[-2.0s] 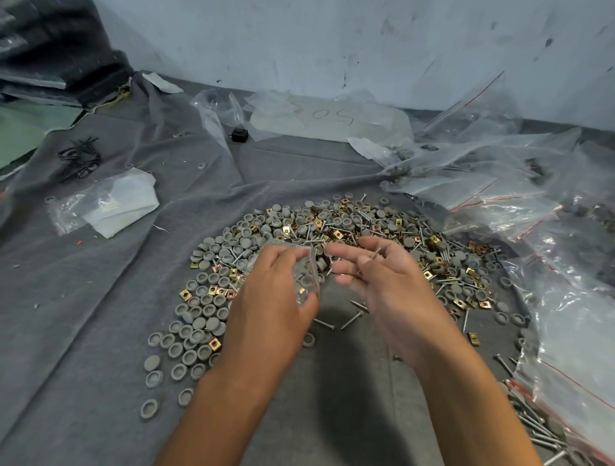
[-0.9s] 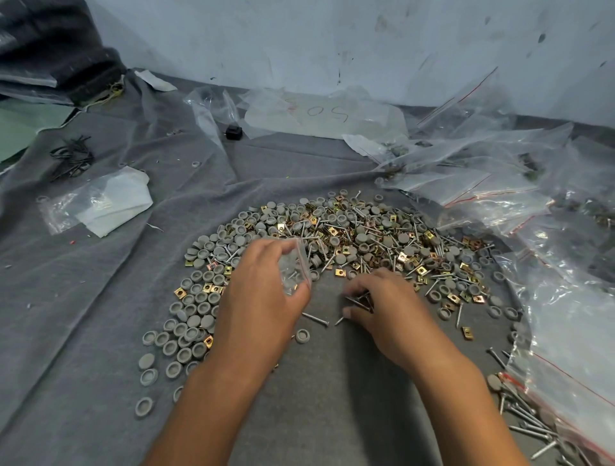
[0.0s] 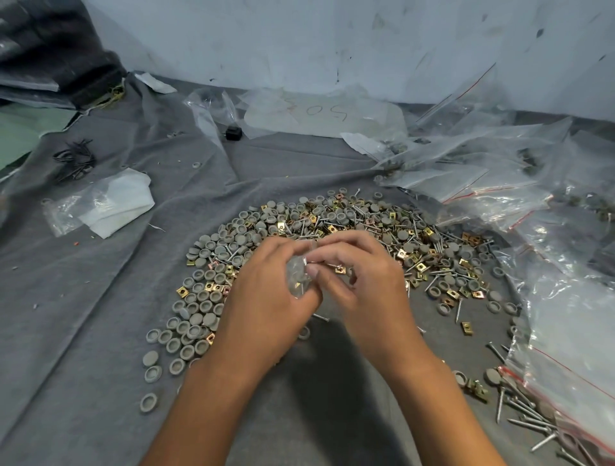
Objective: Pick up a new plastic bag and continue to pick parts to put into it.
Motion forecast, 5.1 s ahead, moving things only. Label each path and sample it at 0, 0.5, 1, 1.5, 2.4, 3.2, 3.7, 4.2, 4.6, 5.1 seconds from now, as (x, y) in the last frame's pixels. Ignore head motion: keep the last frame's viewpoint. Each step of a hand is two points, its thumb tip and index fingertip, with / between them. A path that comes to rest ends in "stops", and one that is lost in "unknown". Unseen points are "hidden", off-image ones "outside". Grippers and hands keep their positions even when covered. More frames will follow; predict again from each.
small clear zip bag with red seal: (299, 276) (297, 271) (288, 259) (294, 269) (279, 256) (286, 259) (299, 270) (314, 273) (315, 276) (291, 251)
long silver screw: (306, 262) (303, 276) hidden hidden hidden hidden hidden hidden hidden hidden
long silver screw: (320, 317) (320, 317) (320, 317) (320, 317) (320, 317) (321, 325) (307, 270) hidden hidden hidden
left hand: (318, 279)/(318, 246) (318, 278)/(315, 243) (300, 270)/(295, 234) (312, 275)/(313, 242) (292, 264)/(286, 229) (298, 270)/(291, 233) (319, 280)/(314, 243) (318, 285)/(340, 243) (291, 237)/(267, 221) (268, 246)/(270, 240)
right hand: (309, 268)/(306, 260) (311, 258)/(309, 247) (332, 266)/(331, 271) (301, 266)/(300, 259) (331, 276)/(329, 279) (310, 329)/(317, 316) (317, 274)/(312, 262) (331, 254)/(333, 218) (346, 236)/(340, 237) (393, 282)/(395, 273)

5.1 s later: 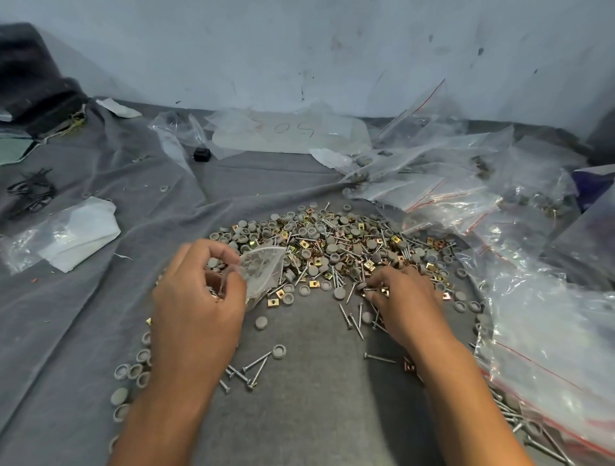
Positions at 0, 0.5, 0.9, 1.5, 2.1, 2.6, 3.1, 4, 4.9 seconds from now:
small clear zip bag with red seal: (259, 272) (255, 294) (276, 294) (288, 293) (285, 292) (284, 291) (285, 290) (281, 287) (278, 287)
left hand: (237, 268)/(237, 263) (236, 295)/(233, 280) (265, 283)/(249, 283) (286, 296)/(288, 274) (297, 301)/(289, 268) (295, 298)/(288, 267) (294, 298)/(288, 268) (289, 298)/(282, 265) (287, 296)/(280, 264)
right hand: (366, 292)/(366, 282) (360, 307)/(365, 296) (358, 284)/(352, 279) (323, 269)/(328, 267) (342, 268)/(339, 256) (328, 282)/(321, 267) (322, 290)/(315, 280) (337, 254)/(335, 247) (322, 280)/(313, 276)

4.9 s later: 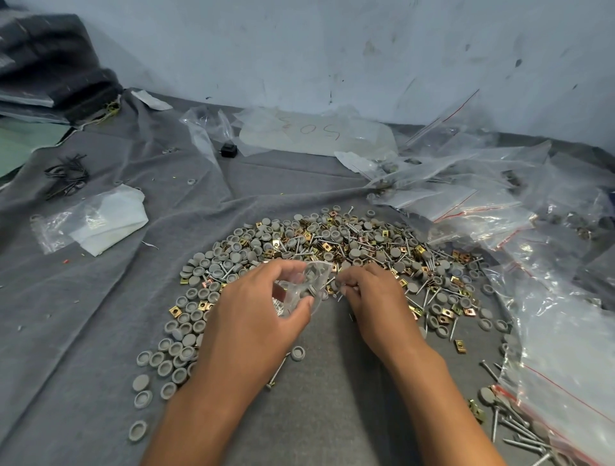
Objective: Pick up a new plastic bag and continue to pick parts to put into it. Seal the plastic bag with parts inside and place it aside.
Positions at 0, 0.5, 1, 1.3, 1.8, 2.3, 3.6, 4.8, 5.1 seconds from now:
small clear zip bag with red seal: (305, 288) (303, 287) (302, 288) (307, 285) (320, 296) (328, 291) (329, 297) (429, 140) (550, 143)
left hand: (313, 298)/(308, 265) (313, 297)/(307, 264) (314, 299)/(310, 268) (332, 312)/(314, 265) (302, 255)/(287, 238) (304, 282)/(271, 251) (310, 270)/(292, 241) (271, 246)/(262, 216) (270, 247)/(262, 218)
right hand: (344, 284)/(335, 280) (342, 292)/(335, 301) (317, 273)/(322, 259) (350, 274)/(332, 268) (356, 253)/(356, 238) (364, 256)/(359, 267) (359, 266)/(342, 260) (463, 128)/(464, 125) (503, 227)/(506, 232)

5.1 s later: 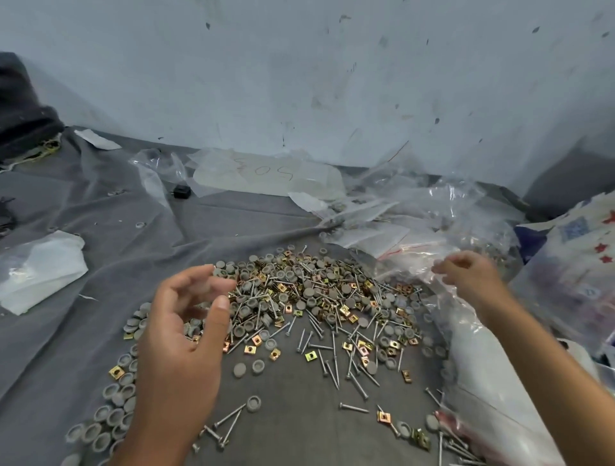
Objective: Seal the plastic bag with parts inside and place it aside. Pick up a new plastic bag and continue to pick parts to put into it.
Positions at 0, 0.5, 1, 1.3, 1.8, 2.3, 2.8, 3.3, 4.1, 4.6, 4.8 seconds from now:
small clear zip bag with red seal: hidden (516, 404) (531, 401) (510, 366) (303, 319) (275, 302) (295, 316) (303, 297) (301, 327) stops
long silver screw: hidden hidden hidden hidden hidden hidden hidden hidden hidden (347, 305) (295, 322)
left hand: (221, 302)/(213, 274) (240, 310)/(233, 281) (252, 316)/(251, 287) (258, 312)/(260, 284) (298, 321)/(294, 307) (269, 312)/(265, 319) (289, 338)/(285, 317) (269, 314)/(241, 314) (272, 325)/(268, 296) (295, 341)/(279, 287) (309, 348)/(290, 297)
right hand: (434, 263)/(437, 268) (501, 369)/(500, 351) (506, 345)/(516, 324) (526, 304)/(542, 281) (350, 273)/(356, 254) (249, 358)/(259, 343) (278, 342)/(291, 327) (313, 324)/(326, 308) (332, 373)/(334, 362) (342, 310)/(341, 318) (304, 324)/(298, 307)

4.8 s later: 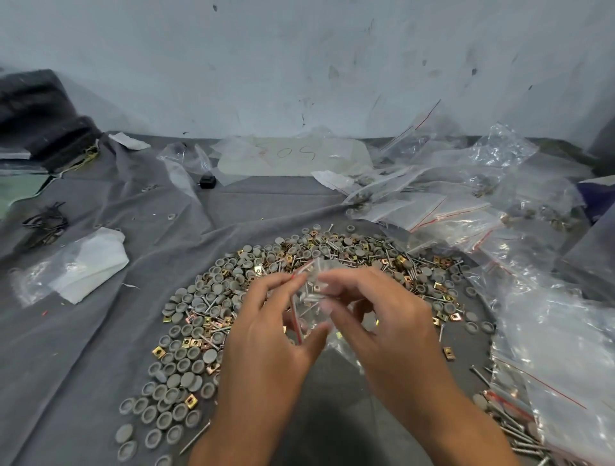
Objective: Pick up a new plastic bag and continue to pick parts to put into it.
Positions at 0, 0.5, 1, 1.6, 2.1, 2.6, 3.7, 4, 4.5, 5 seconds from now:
small clear zip bag with red seal: (319, 303) (315, 301) (297, 313) (307, 307) (314, 303) (307, 304) (307, 298) (288, 293) (218, 292) (228, 296)
long silver screw: (388, 386) (385, 385) (382, 384) (345, 344) hidden hidden hidden hidden hidden hidden
left hand: (334, 325)/(311, 273) (322, 312)/(308, 261) (306, 332)/(291, 277) (326, 338)/(297, 276) (337, 334)/(319, 276) (328, 331)/(298, 265) (334, 332)/(306, 268) (308, 309)/(275, 255) (241, 315)/(209, 258) (247, 325)/(226, 272)
right hand: (325, 300)/(316, 281) (323, 307)/(334, 307) (380, 393)/(378, 382) (351, 338)/(350, 332) (316, 335)/(315, 324) (388, 370)/(400, 358) (307, 322)/(307, 315) (338, 296)/(333, 287) (331, 325)/(327, 329) (297, 328)/(297, 321)

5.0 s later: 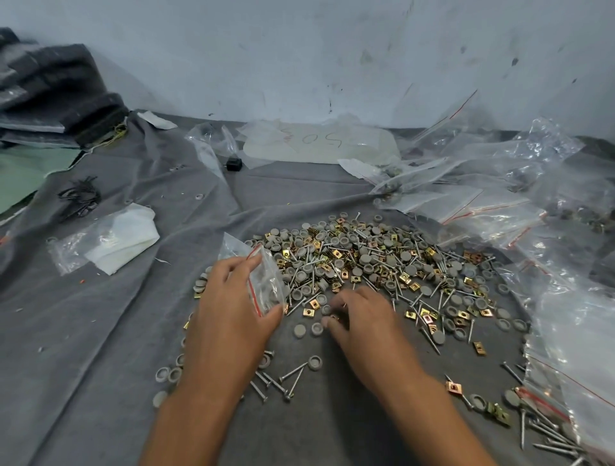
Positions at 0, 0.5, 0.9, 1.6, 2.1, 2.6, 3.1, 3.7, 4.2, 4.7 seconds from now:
small clear zip bag with red seal: (261, 276) (269, 279) (272, 275) (270, 277) (271, 278) (275, 286) (268, 281) (264, 286) (244, 288) (233, 284)
brass square clip nut: hidden hidden hidden hidden (302, 298) (317, 274) (275, 307) hidden hidden hidden
left hand: (280, 305)/(261, 252) (287, 306)/(269, 251) (290, 306)/(279, 247) (290, 304)/(267, 248) (293, 305)/(269, 247) (297, 316)/(276, 251) (280, 318)/(271, 257) (282, 315)/(262, 254) (263, 311)/(238, 253) (255, 303)/(224, 247)
right hand: (327, 312)/(326, 305) (306, 284)/(300, 280) (278, 289)/(289, 268) (311, 302)/(311, 286) (307, 300)/(300, 295) (321, 286)/(313, 270) (270, 319)/(271, 303) (310, 303)/(305, 302) (308, 314)/(307, 312) (292, 320)/(282, 315)

